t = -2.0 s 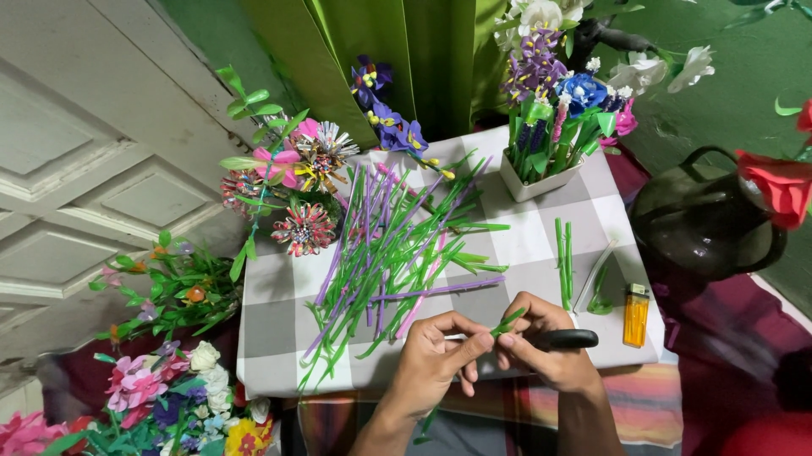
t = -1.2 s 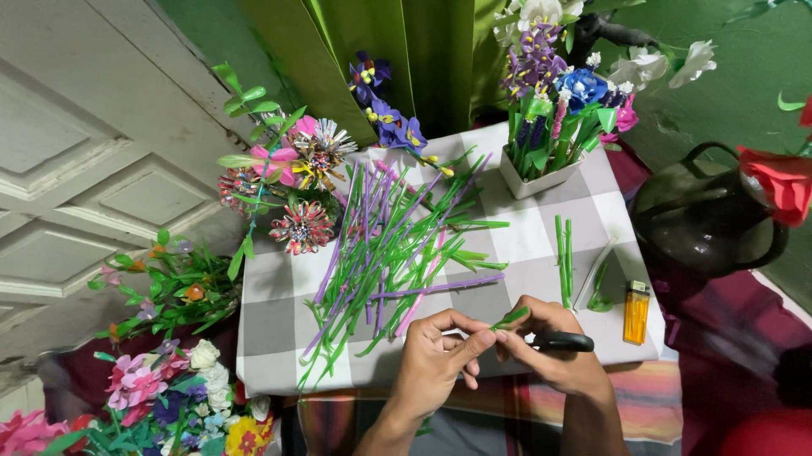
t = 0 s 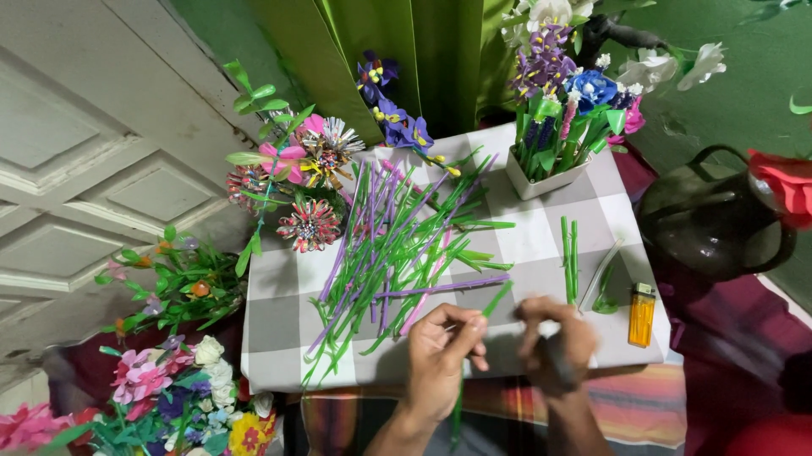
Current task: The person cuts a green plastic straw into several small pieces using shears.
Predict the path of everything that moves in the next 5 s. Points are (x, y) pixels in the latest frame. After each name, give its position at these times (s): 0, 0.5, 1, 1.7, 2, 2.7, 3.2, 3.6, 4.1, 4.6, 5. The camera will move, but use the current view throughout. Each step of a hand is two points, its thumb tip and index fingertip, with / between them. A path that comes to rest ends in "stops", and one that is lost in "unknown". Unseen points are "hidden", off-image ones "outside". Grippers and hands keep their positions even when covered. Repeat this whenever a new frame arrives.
black-handled scissors: (553, 355) (551, 342) (549, 336) (542, 336) (540, 339) (544, 341) (542, 343) (534, 343) (541, 341) (528, 347) (526, 360)
right hand: (572, 323)/(526, 311) (498, 325)/(499, 316) (504, 325)/(500, 326) (493, 328)/(487, 316) (491, 330)/(492, 323) (496, 332)/(500, 322) (495, 333)/(499, 334) (491, 328)/(485, 321) (496, 331)/(488, 326) (494, 329)/(487, 319) (499, 330)/(491, 315)

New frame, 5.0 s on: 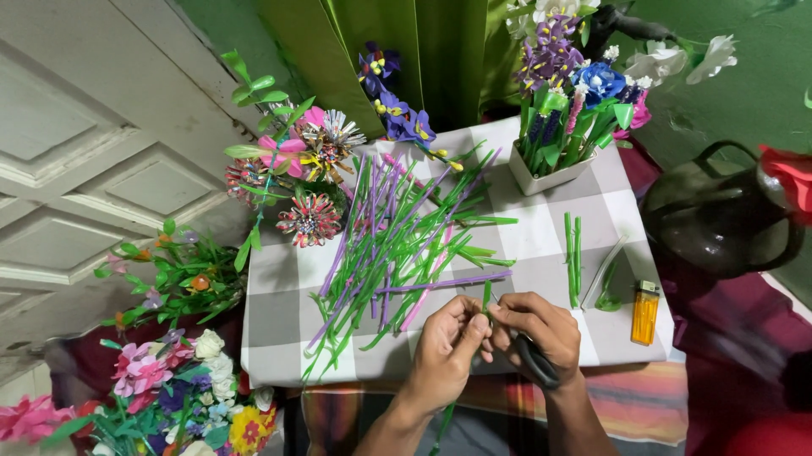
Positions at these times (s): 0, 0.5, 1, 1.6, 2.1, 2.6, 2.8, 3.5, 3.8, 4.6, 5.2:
black-handled scissors: (530, 355) (522, 356) (556, 330) (531, 340) (516, 354) (552, 328) (550, 333) (554, 328) (552, 326) (524, 312) (514, 318)
green plastic straw: (467, 362) (464, 359) (458, 355) (463, 361) (463, 360) (460, 350) (463, 348) (484, 357) (488, 356) (457, 345) (456, 341)
left hand: (489, 317)/(493, 321) (487, 314)/(491, 316) (476, 315)/(476, 314) (480, 321)/(484, 322) (484, 313)/(485, 310) (475, 317)/(471, 309) (480, 321)/(476, 312) (485, 343)/(488, 332) (487, 342)/(487, 330) (455, 319)/(456, 316) (455, 313)/(455, 310)
right hand: (503, 325)/(495, 309) (494, 314)/(497, 304) (514, 317)/(507, 301) (494, 320)/(484, 315) (499, 312)/(499, 303) (515, 306)/(502, 282) (497, 322)/(495, 293) (512, 303)/(512, 295) (513, 305)/(512, 295) (515, 275)/(518, 298) (504, 318)/(491, 312)

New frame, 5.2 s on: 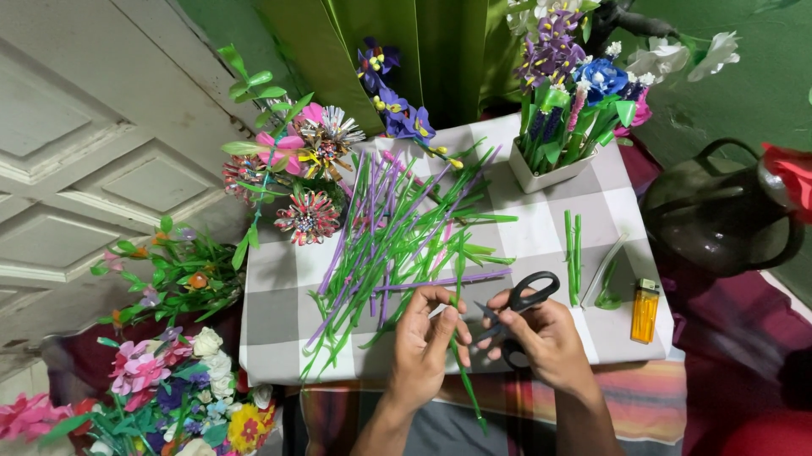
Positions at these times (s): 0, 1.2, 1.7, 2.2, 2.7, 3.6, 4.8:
black-handled scissors: (514, 314) (525, 319) (527, 320) (512, 339) (515, 343) (503, 318) (488, 317)
green plastic straw: (455, 337) (469, 335) (473, 333) (467, 326) (456, 332) (456, 329) (434, 287)
left hand: (455, 309)/(455, 306) (479, 334)/(481, 318) (479, 329)/(483, 314) (473, 319)/(473, 306) (465, 317)/(464, 305) (463, 329)/(461, 311) (436, 291)/(431, 281)
right hand: (503, 314)/(490, 308) (499, 327)/(488, 311) (500, 323)/(488, 314) (489, 322)/(481, 310) (487, 326)/(490, 306) (476, 321)/(468, 307) (449, 329)/(455, 304)

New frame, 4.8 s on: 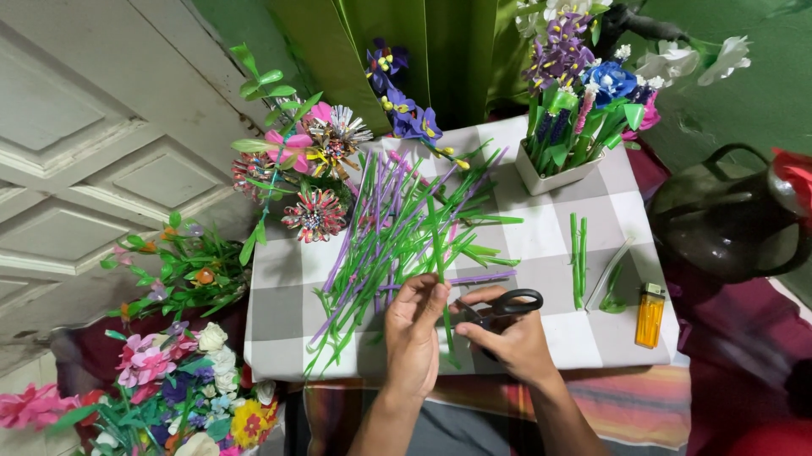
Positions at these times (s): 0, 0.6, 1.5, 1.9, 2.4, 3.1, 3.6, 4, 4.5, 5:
black-handled scissors: (495, 315) (495, 316) (535, 325) (536, 329) (536, 328) (540, 325) (532, 331) (529, 328) (519, 338) (504, 344)
green plastic straw: (441, 285) (441, 279) (475, 289) (483, 290) (501, 299) (500, 309) (489, 297) (491, 295) (486, 296) (479, 293)
left hand: (443, 289)/(439, 279) (446, 288)/(435, 280) (468, 316)/(470, 308) (473, 321)/(477, 317) (480, 327)/(484, 322) (482, 332)/(486, 325) (477, 324)/(479, 317) (476, 321)/(481, 314) (477, 319)/(479, 314) (473, 311)/(473, 309)
right hand: (455, 326)/(462, 302) (450, 327)/(466, 306) (498, 326)/(485, 315) (495, 331)/(487, 300) (496, 334)/(494, 316) (501, 332)/(496, 326) (490, 328)/(485, 315) (489, 327)/(482, 312) (483, 329)/(484, 324) (478, 318)/(481, 312)

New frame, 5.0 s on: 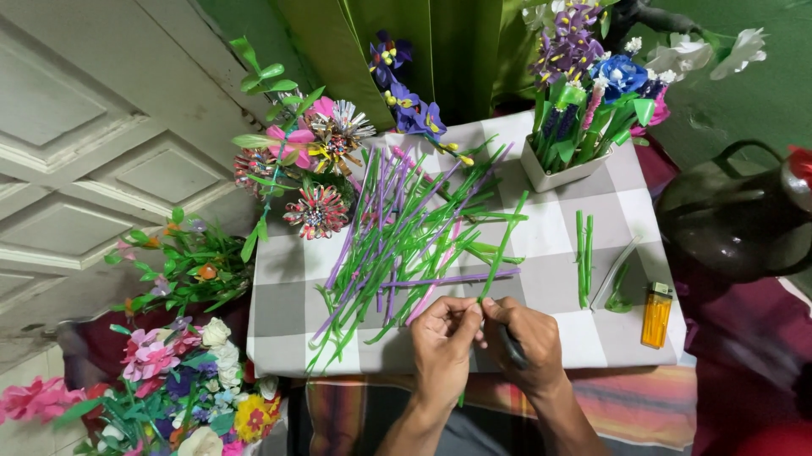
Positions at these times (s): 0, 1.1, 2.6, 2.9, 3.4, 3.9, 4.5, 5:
black-handled scissors: (511, 343) (527, 322) (513, 331) (551, 330) (510, 326) (520, 323) stops
green plastic straw: (486, 291) (493, 289) (497, 280) (487, 275) (450, 246) (464, 249) (422, 234) (407, 241)
left hand: (480, 310)/(479, 307) (487, 310)/(488, 304) (484, 301)/(486, 295) (481, 304)/(479, 295) (459, 288)/(454, 271) (477, 304)/(478, 295) (454, 290)/(453, 281) (453, 290)/(450, 280)
right hand: (484, 316)/(488, 310) (494, 316)/(490, 305) (490, 308)/(495, 293) (521, 304)/(521, 287) (462, 335)/(473, 305) (478, 322)/(490, 304) (475, 327)/(485, 304) (476, 324)/(476, 307)

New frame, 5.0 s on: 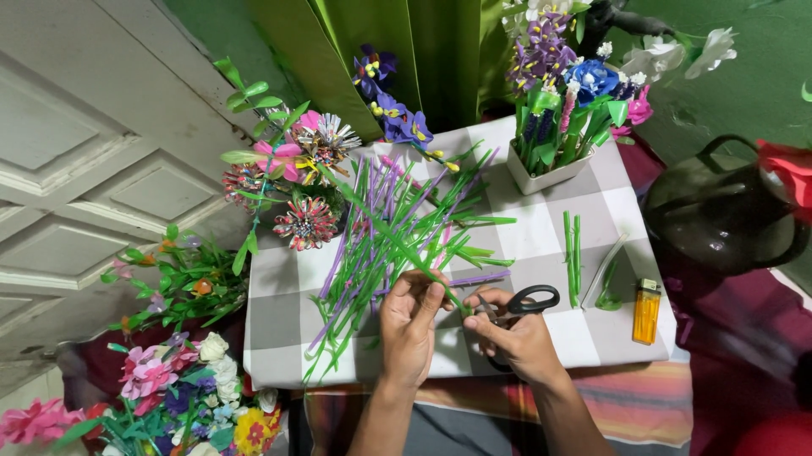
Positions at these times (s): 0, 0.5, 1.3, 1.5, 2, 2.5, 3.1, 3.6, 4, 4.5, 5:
black-handled scissors: (506, 317) (508, 318) (548, 326) (541, 328) (529, 326) (524, 324) (516, 316) (515, 311) (519, 313) stops
green plastic straw: (396, 242) (410, 236) (457, 252) (484, 262) (502, 266) (511, 266) (519, 271) (515, 259) (530, 266) (537, 269) (498, 259)
left hand: (441, 287)/(438, 279) (447, 279)/(443, 275) (470, 302)/(469, 290) (478, 313)/(474, 290) (483, 319)/(476, 297) (480, 322)/(476, 296) (477, 320)/(475, 303) (471, 316)/(476, 313) (474, 321)/(478, 320) (476, 322)/(480, 320) (478, 314)/(479, 310)
right hand: (467, 321)/(467, 305) (474, 318)/(470, 316) (512, 317)/(504, 311) (509, 327)/(505, 315) (498, 332)/(489, 323) (492, 333)/(487, 317) (488, 323)/(488, 337) (488, 312)/(488, 307) (490, 321)/(487, 315) (489, 321)/(486, 322) (487, 320)/(487, 309)

